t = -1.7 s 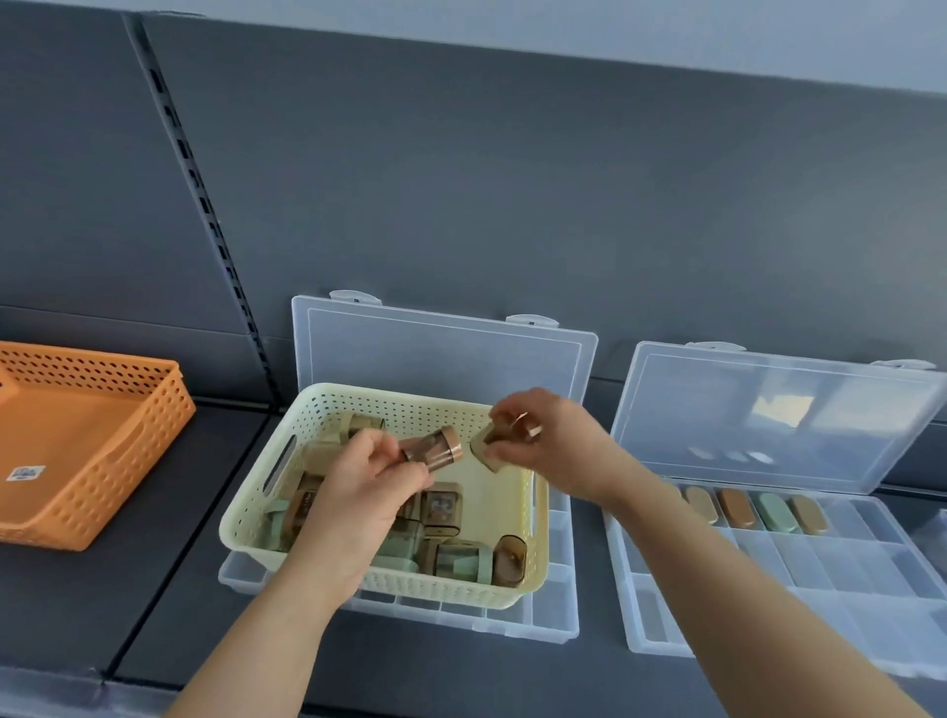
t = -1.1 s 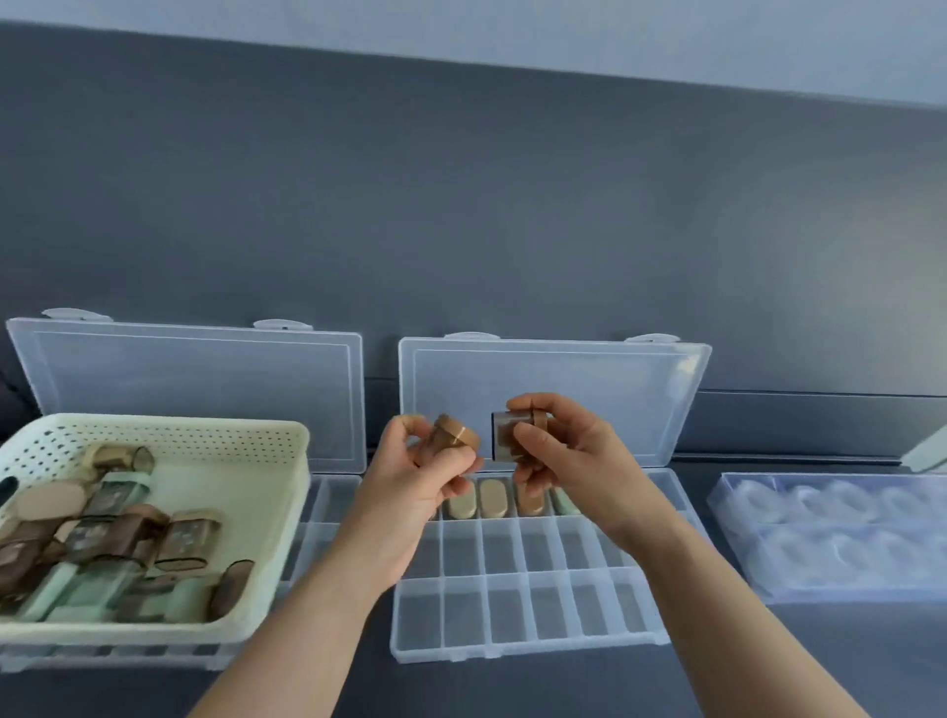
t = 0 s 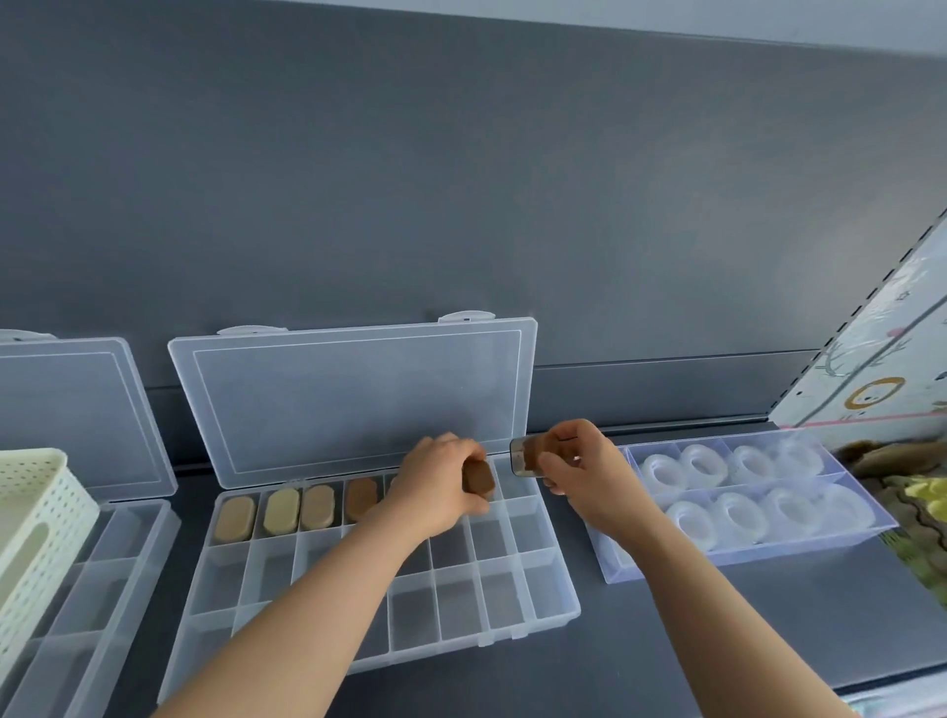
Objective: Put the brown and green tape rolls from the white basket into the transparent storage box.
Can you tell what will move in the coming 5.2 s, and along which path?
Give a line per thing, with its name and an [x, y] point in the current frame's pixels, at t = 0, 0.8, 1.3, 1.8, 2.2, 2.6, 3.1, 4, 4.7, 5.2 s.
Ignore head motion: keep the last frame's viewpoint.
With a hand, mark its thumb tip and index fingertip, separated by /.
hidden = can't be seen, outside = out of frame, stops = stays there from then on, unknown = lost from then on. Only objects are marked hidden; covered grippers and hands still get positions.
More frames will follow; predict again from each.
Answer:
brown tape roll: [533, 454] [525, 467] [521, 475] stops
beige tape roll: outside outside outside outside outside outside outside [215, 568] [200, 586] [165, 592]
brown tape roll: hidden hidden hidden hidden outside outside outside [259, 540] [250, 574] [239, 575]
left hand: [493, 500]/[484, 450] [445, 482]/[437, 450] outside outside outside outside outside [233, 590]/[218, 533] [188, 559]/[189, 513] outside
right hand: [545, 455]/[547, 440] [484, 461]/[495, 447] [42, 503]/[66, 456] outside outside outside outside [277, 546]/[271, 501] [242, 576]/[249, 549] outside

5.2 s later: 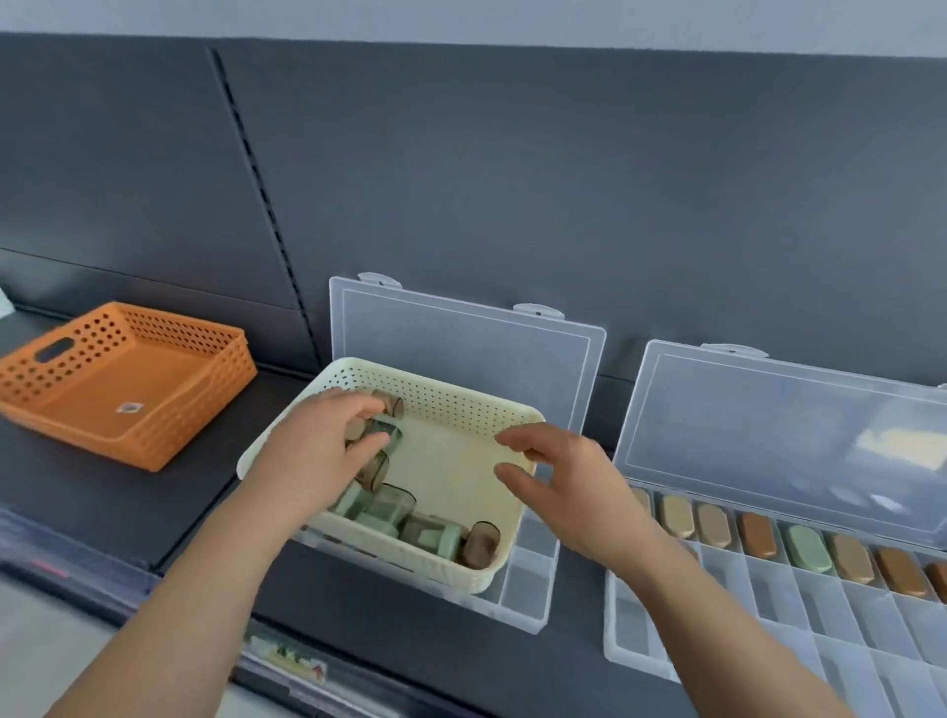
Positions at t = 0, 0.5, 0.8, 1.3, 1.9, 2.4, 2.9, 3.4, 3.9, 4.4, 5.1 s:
tan tape roll: [346, 419] [358, 415] [348, 398] [425, 396] [715, 541] [710, 570] [723, 579] stops
green tape roll: [382, 435] [382, 431] [383, 430] [502, 424] [797, 546] [806, 569] [769, 588] stops
beige tape roll: [385, 404] [385, 404] [385, 404] [385, 404] [385, 404] [385, 404] [385, 404] [385, 404] [384, 407] [337, 392] [437, 404]
beige tape roll: [370, 469] [370, 469] [370, 469] [370, 469] [370, 469] [370, 469] [370, 469] [370, 469] [370, 469] [360, 466] [525, 425]
left hand: [386, 435]/[389, 402] [347, 411]/[355, 410] [339, 401]/[352, 370] [403, 372]/[419, 357] [753, 582]/[742, 516] [767, 607]/[733, 538] [753, 570]/[730, 525] [446, 466]/[443, 437] [380, 409]/[389, 386] [330, 395]/[338, 357] [442, 401]/[445, 386]
right hand: [496, 461]/[490, 429] [385, 428]/[385, 433] [373, 426]/[386, 421] [512, 416]/[489, 395] [804, 558]/[813, 512] [791, 588]/[802, 538] [759, 585]/[764, 544] [549, 486]/[545, 447] [419, 429]/[425, 406] [352, 455]/[369, 442] [520, 422]/[513, 406]

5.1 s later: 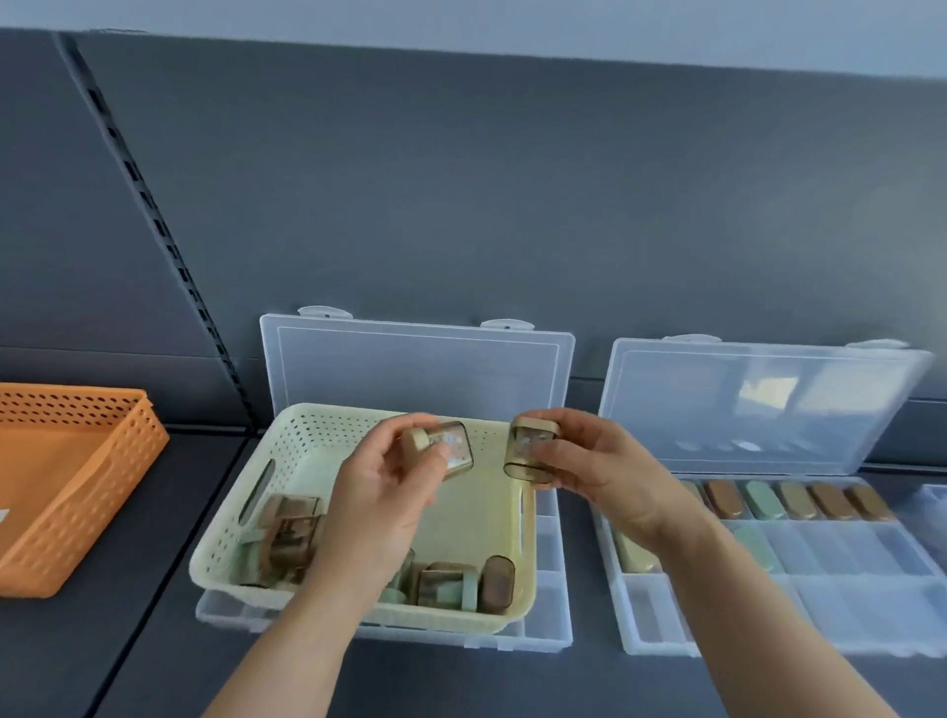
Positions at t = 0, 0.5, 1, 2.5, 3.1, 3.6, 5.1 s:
beige tape roll: [441, 447] [747, 502] [795, 545] stops
beige tape roll: [531, 449] [829, 485] [890, 525] [830, 546] stops
green tape roll: [390, 573] [390, 573] [390, 573] [390, 573] [377, 536] [395, 479] [866, 547]
green tape roll: [447, 586] [447, 586] [447, 586] [447, 586] [455, 584] [491, 512] outside
left hand: [449, 444]/[449, 426] [774, 527]/[756, 474] [837, 567]/[789, 512] [424, 529]/[402, 498] [393, 532]/[396, 490] [387, 468]/[396, 442] [920, 572]/[866, 510]
right hand: [529, 448]/[514, 431] [842, 470]/[815, 456] [920, 516]/[896, 490] [522, 509]/[498, 473] [436, 593]/[424, 572] [488, 492]/[482, 479] outside

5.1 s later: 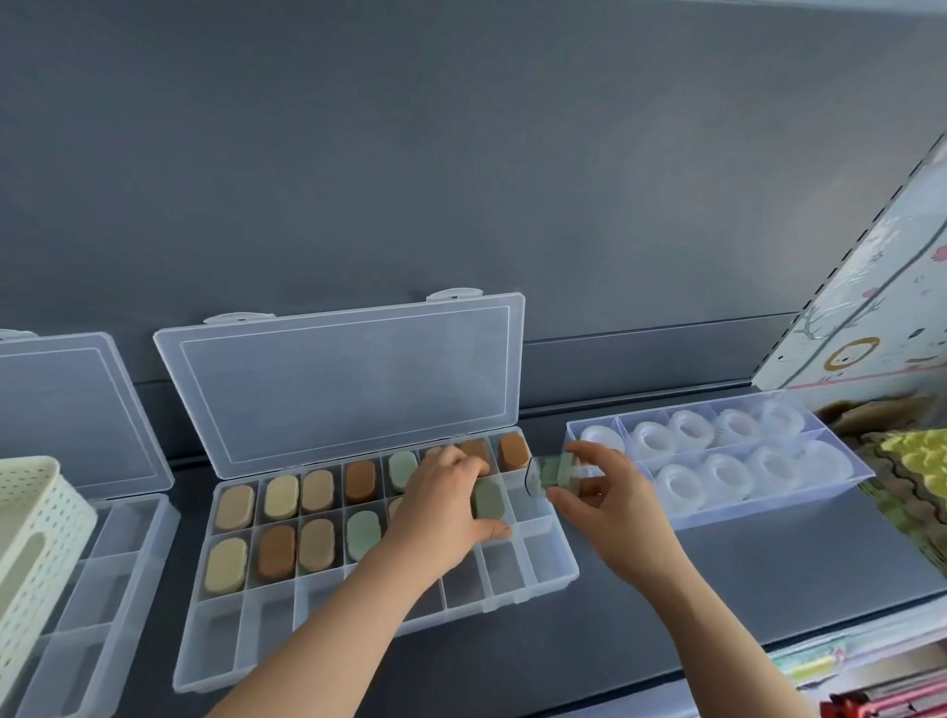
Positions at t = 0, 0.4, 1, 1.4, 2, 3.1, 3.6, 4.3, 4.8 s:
white perforated basket: [30, 555] [30, 555] [30, 555] [30, 555] [19, 566] outside outside outside outside
green tape roll: [553, 474] [526, 490] stops
left hand: [515, 518]/[491, 463] [501, 512]/[474, 457] [153, 562]/[155, 522] outside outside outside outside outside outside
right hand: [551, 489]/[562, 445] [516, 503]/[507, 459] [285, 528]/[277, 480] outside outside/[2, 461] outside outside/[49, 494] outside outside

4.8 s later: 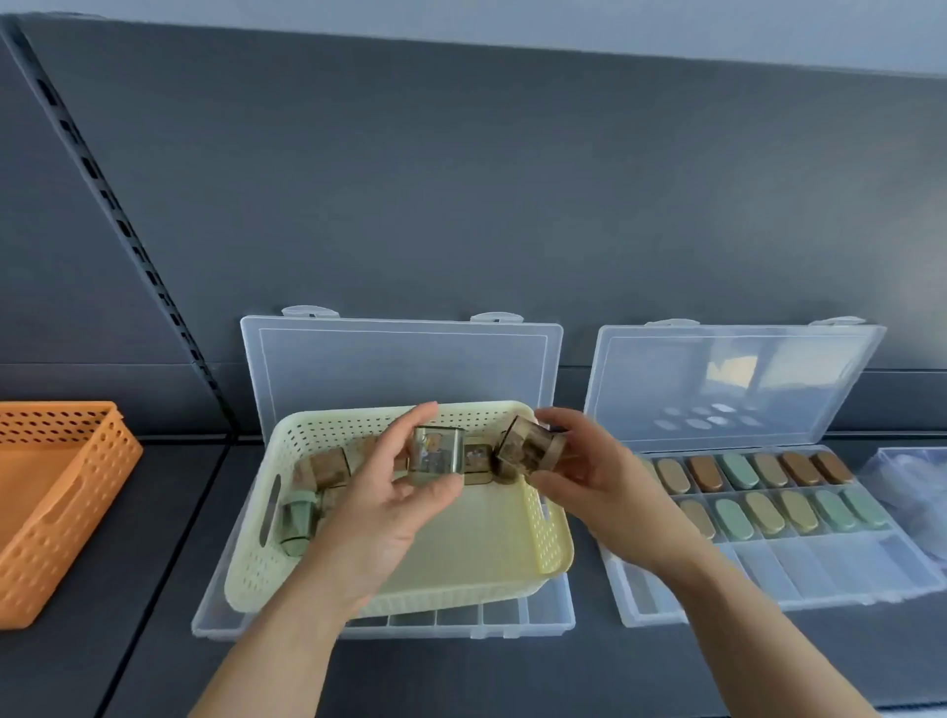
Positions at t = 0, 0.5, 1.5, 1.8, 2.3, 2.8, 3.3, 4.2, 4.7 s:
green tape roll: [435, 450] [661, 549] [651, 584] stops
tan tape roll: [530, 446] [737, 516] [699, 578] [689, 581] stops
beige tape roll: [476, 460] [476, 460] [476, 460] [476, 460] [481, 464] [433, 487] [470, 471] [739, 562] [733, 572]
brown tape roll: [513, 456] [513, 456] [513, 456] [513, 456] [513, 456] [508, 457] [539, 436] [817, 535] [815, 557]
left hand: [477, 481]/[449, 404] [687, 566]/[680, 510] [686, 575]/[652, 533] [664, 529]/[654, 496] [497, 482]/[483, 435] [451, 500]/[435, 446] [495, 474]/[472, 448] [803, 599]/[755, 539] [787, 601]/[725, 529]
right hand: [534, 476]/[528, 423] [747, 530]/[742, 492] [699, 595]/[681, 550] [684, 541]/[670, 513] [541, 450]/[529, 415] [501, 446]/[496, 423] [557, 436]/[547, 421] [846, 539]/[813, 517] [823, 573]/[816, 522]

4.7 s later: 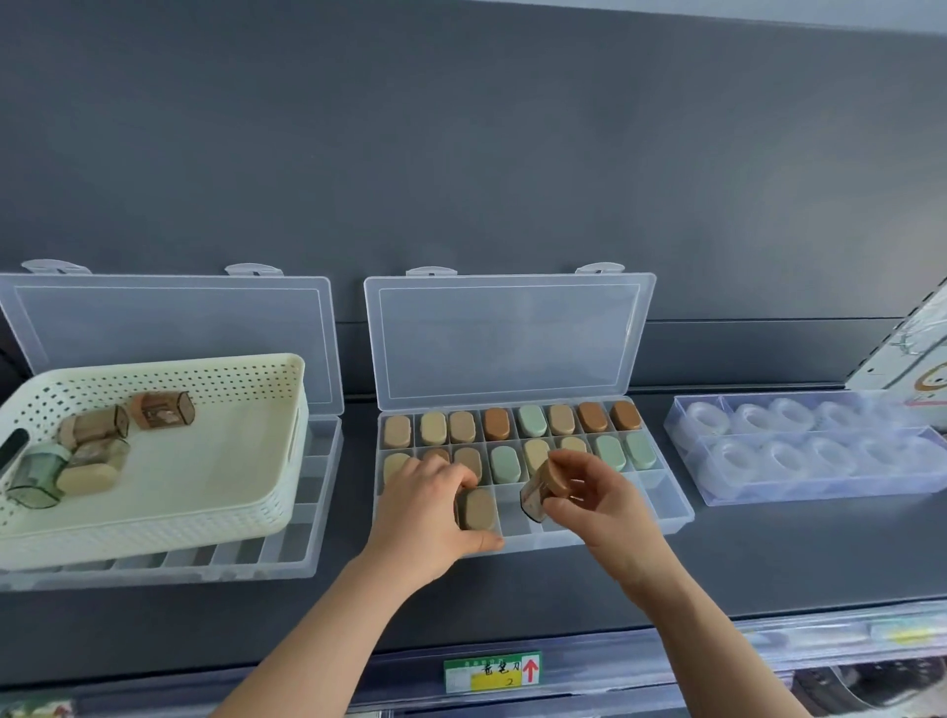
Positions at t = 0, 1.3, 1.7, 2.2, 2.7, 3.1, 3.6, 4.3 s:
brown tape roll: [543, 490] hidden [516, 506] stops
beige tape roll: [93, 466] hidden [86, 459] outside [29, 406] [352, 427] [547, 491] [563, 502]
brown tape roll: [163, 409] [163, 409] [163, 409] [150, 421] [184, 394] [446, 411] [616, 445] [613, 485]
left hand: [510, 531]/[479, 470] [179, 448]/[180, 410] [107, 478]/[101, 450] outside [56, 422]/[92, 392] [371, 459]/[362, 411] [578, 513]/[550, 462] [567, 492]/[545, 458]
right hand: [541, 503]/[544, 457] [302, 429]/[295, 390] [154, 404]/[157, 373] [143, 426]/[144, 414] [183, 394]/[189, 379] [459, 416]/[453, 379] [628, 457]/[617, 427] [587, 504]/[587, 460]

